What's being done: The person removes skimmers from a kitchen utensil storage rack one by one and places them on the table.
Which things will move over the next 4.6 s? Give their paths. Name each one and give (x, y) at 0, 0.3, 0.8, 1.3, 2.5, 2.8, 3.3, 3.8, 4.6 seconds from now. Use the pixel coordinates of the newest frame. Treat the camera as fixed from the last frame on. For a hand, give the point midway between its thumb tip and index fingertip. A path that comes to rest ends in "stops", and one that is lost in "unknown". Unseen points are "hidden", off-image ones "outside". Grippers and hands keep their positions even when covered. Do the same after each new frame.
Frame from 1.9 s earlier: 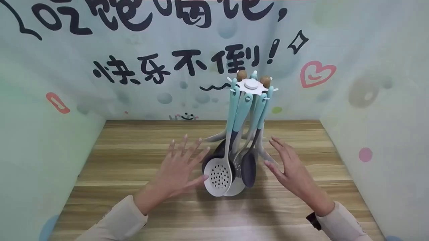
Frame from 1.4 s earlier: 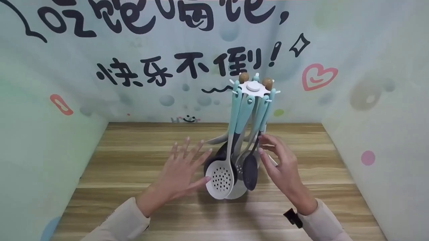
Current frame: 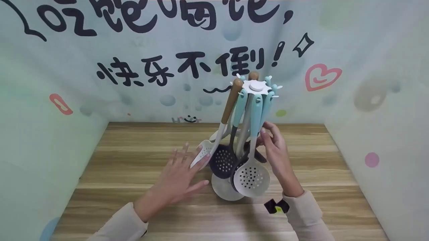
white skimmer with teal handle: hidden (260, 134) (260, 134) (261, 134) (289, 144) (284, 150) (276, 157) (271, 158) (267, 164)
right hand: (259, 122) (257, 121) (257, 122) (259, 124) (289, 128) (284, 133) (276, 138) (272, 140) (264, 156)

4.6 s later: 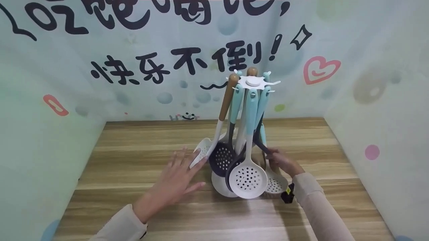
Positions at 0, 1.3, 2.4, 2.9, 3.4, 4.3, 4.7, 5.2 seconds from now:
dark skimmer with teal handle: (251, 139) (251, 139) (251, 139) hidden hidden (228, 127) (231, 131) (230, 132)
left hand: (206, 166) (209, 155) (219, 141) (248, 122) (240, 104) (231, 99) (234, 95) (231, 92)
right hand: (263, 152) (251, 118) (235, 121) unknown

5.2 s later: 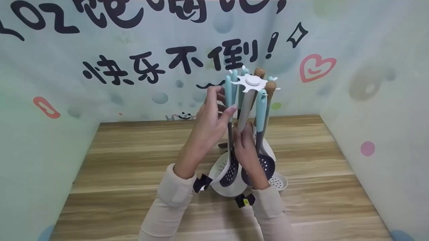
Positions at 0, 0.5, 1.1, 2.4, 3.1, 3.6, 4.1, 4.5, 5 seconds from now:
dark skimmer with teal handle: (230, 134) (211, 142) (193, 158) (191, 158) (196, 160) stops
white skimmer with teal handle: (226, 134) (226, 134) (226, 134) (226, 134) (226, 134) (226, 134) (226, 134) (221, 125) (222, 141)
left hand: (229, 92) (210, 105) (193, 117) (193, 147) (197, 157) (199, 130) (221, 107) (226, 111) (228, 124)

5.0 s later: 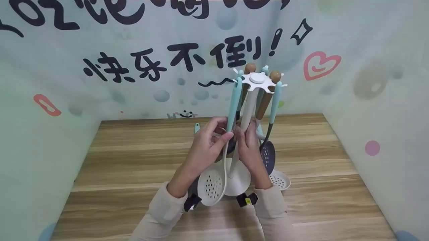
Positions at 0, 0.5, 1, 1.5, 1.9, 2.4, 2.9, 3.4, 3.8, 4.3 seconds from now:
white skimmer with teal handle: (227, 141) (221, 133) (188, 133) (170, 142) (164, 145) (166, 147) (168, 152) (171, 157) stops
left hand: (231, 123) (223, 116) (191, 114) (168, 120) (160, 123) (163, 125) (173, 135) (174, 144) (176, 147) (207, 116)

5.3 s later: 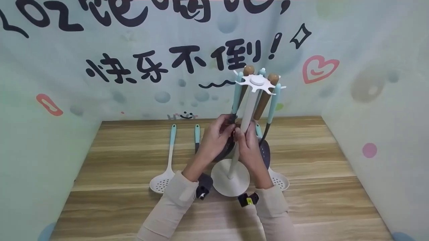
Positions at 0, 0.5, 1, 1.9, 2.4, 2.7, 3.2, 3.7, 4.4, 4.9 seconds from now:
dark skimmer with teal handle: (232, 119) (226, 120) (198, 123) (140, 141) (132, 149) (133, 153) (139, 155) (144, 158) (145, 159) (147, 160)
left hand: (234, 117) (226, 119) (200, 114) (141, 127) (133, 136) (134, 141) (143, 147) (149, 152) (152, 151) (174, 116)

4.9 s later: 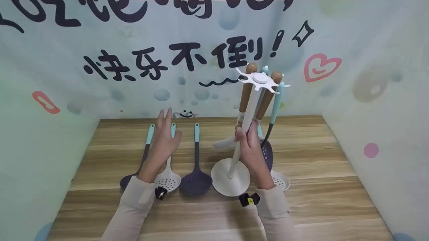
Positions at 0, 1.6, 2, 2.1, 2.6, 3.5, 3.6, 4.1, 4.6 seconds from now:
white skimmer with wooden handle: (241, 115) (241, 115) (241, 115) (241, 115) (239, 133) (235, 134) (234, 134) (227, 137) (221, 138)
left hand: (174, 115) (271, 102) (289, 115) (293, 119) (250, 114) (234, 126) (234, 126) (227, 129) (221, 131)

